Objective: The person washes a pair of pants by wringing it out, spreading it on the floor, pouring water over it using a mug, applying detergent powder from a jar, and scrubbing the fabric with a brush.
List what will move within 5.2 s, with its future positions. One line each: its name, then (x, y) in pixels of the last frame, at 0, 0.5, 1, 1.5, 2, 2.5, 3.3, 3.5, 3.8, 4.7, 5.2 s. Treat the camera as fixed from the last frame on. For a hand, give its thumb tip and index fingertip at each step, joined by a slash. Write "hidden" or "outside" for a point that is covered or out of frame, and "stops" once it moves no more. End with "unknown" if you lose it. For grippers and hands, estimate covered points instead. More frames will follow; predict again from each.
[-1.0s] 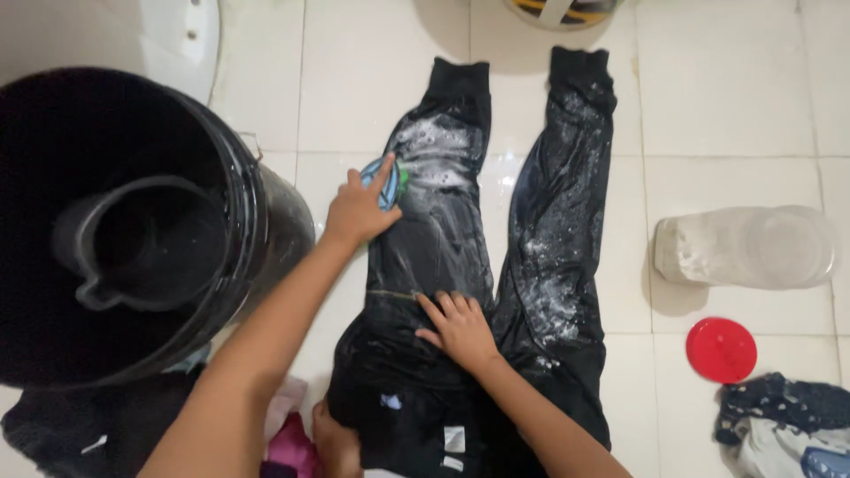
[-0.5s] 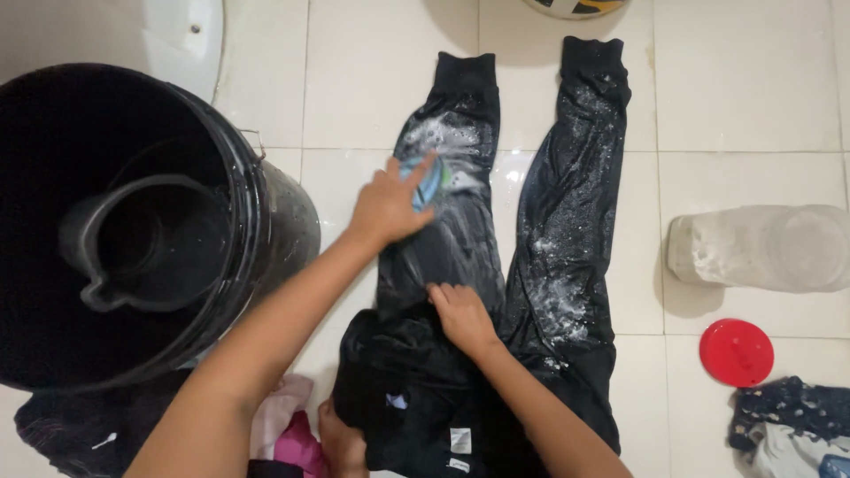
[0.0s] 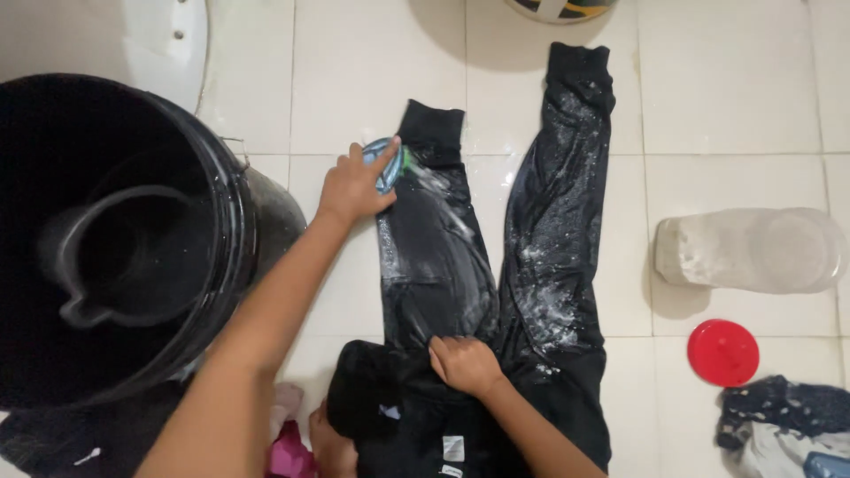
blue scrub brush with green bristles: (385, 163) (422, 155) (439, 137) (452, 145) (422, 200) (450, 221) (435, 188) (463, 242) (455, 195) (439, 173) (428, 196)
left hand: (403, 208)/(407, 167) (429, 197)/(450, 146) (447, 187)/(467, 134) (454, 194)/(472, 147) (418, 230)/(435, 180) (439, 251)/(469, 207) (437, 226)/(450, 173) (459, 258)/(493, 216) (464, 227)/(479, 176) (446, 213)/(457, 158) (432, 232)/(447, 180)
right hand: (432, 355)/(442, 355) (438, 358)/(447, 360) (437, 357)/(446, 358) (434, 354)/(444, 356) (432, 351)/(441, 353) (433, 349)/(442, 350) (433, 321)/(442, 317) (439, 345)/(450, 345) stops

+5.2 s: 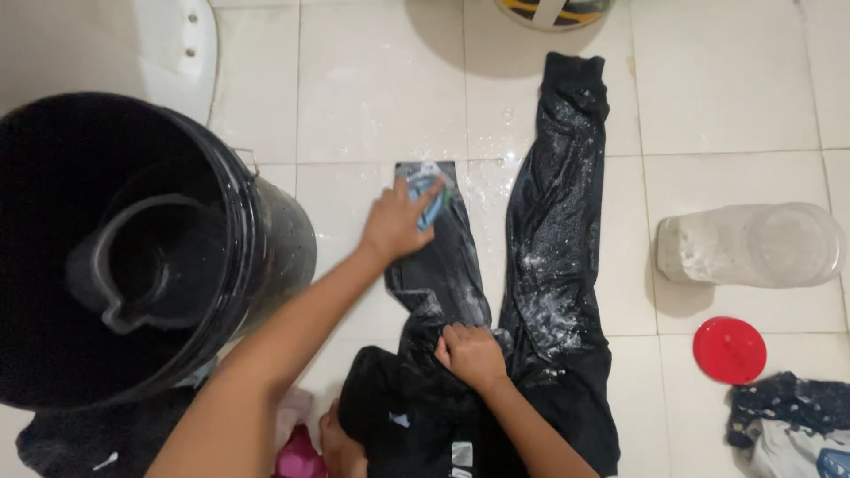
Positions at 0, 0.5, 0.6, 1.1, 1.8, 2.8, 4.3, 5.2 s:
blue scrub brush with green bristles: (426, 199) (433, 169) (465, 238) (444, 234) (440, 206) (406, 194) (472, 219) (476, 236)
left hand: (431, 234)/(444, 182) (445, 204)/(451, 152) (458, 270)/(482, 225) (442, 267)/(458, 218) (442, 232)/(452, 185) (423, 184)/(388, 143) (469, 248)/(456, 178) (494, 238)/(455, 193)

